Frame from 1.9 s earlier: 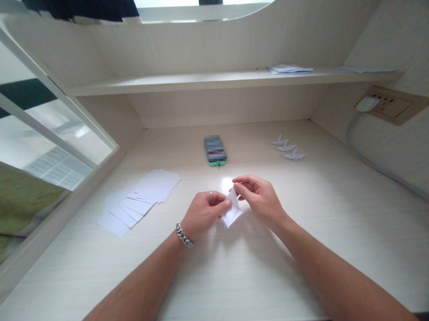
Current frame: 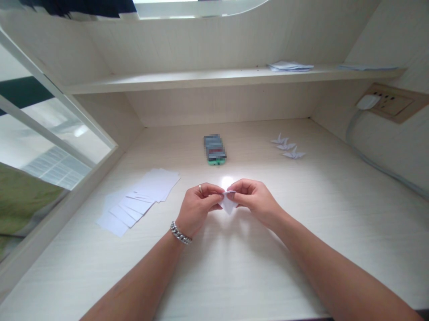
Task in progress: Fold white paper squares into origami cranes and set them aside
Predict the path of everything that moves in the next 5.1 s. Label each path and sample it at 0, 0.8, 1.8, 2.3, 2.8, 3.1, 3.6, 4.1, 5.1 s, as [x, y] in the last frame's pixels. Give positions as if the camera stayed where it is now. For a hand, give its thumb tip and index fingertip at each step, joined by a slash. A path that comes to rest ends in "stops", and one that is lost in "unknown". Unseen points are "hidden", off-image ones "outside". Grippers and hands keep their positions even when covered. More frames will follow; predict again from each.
partly folded white origami paper: [228, 202] [225, 199] [228, 194] [231, 194] [228, 191] [229, 198] [228, 192] [225, 186] [223, 191]
left hand: [226, 196]/[223, 193] [226, 193]/[220, 185] [226, 196]/[226, 189] [230, 199]/[227, 207] [226, 195]/[223, 203] [226, 199]/[224, 207] [220, 190]/[222, 193] [225, 189]/[223, 182] [225, 190]/[222, 186]
right hand: [228, 196]/[228, 194] [228, 197]/[227, 193] [230, 188]/[230, 192] [231, 185]/[231, 192] [228, 196]/[232, 201] [229, 192]/[229, 197] [232, 187]/[231, 190] [230, 189]/[228, 184] [228, 191]/[221, 189]

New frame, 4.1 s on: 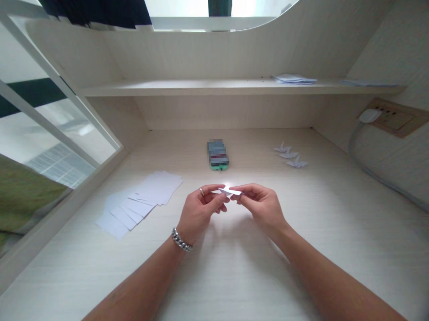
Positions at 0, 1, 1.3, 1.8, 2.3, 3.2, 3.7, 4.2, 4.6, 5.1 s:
partly folded white origami paper: [229, 193] [227, 197] [228, 197] [226, 195] [226, 193] [222, 201] [223, 206] [223, 204] stops
left hand: [229, 195]/[226, 188] [229, 196]/[225, 193] [229, 198]/[225, 194] [228, 198]/[225, 192] [221, 193]/[222, 189] [229, 204]/[218, 186] [230, 205]/[228, 199] [228, 200]/[227, 199] [226, 194]/[225, 192] [232, 201]/[226, 193]
right hand: [234, 196]/[232, 190] [231, 197]/[225, 195] [232, 196]/[224, 196] [231, 198]/[226, 196] stops

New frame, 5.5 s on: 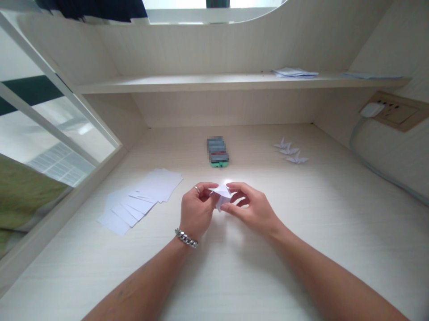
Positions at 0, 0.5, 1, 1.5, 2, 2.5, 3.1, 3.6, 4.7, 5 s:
left hand: [221, 192]/[218, 188] [224, 196]/[221, 186] [225, 190]/[224, 190] [229, 194]/[228, 188] [231, 195]/[230, 190] [231, 197]/[230, 193] [232, 197]/[231, 194] [235, 199]/[230, 193] [233, 200]/[230, 191] [236, 201]/[231, 187]
right hand: [223, 205]/[225, 189] [222, 207]/[227, 192] [229, 192]/[226, 199] [230, 195]/[228, 191] [229, 200]/[226, 194] [230, 201]/[226, 195] [228, 204]/[227, 196] [227, 200]/[226, 197] [228, 204]/[229, 198] [229, 198]/[229, 194]

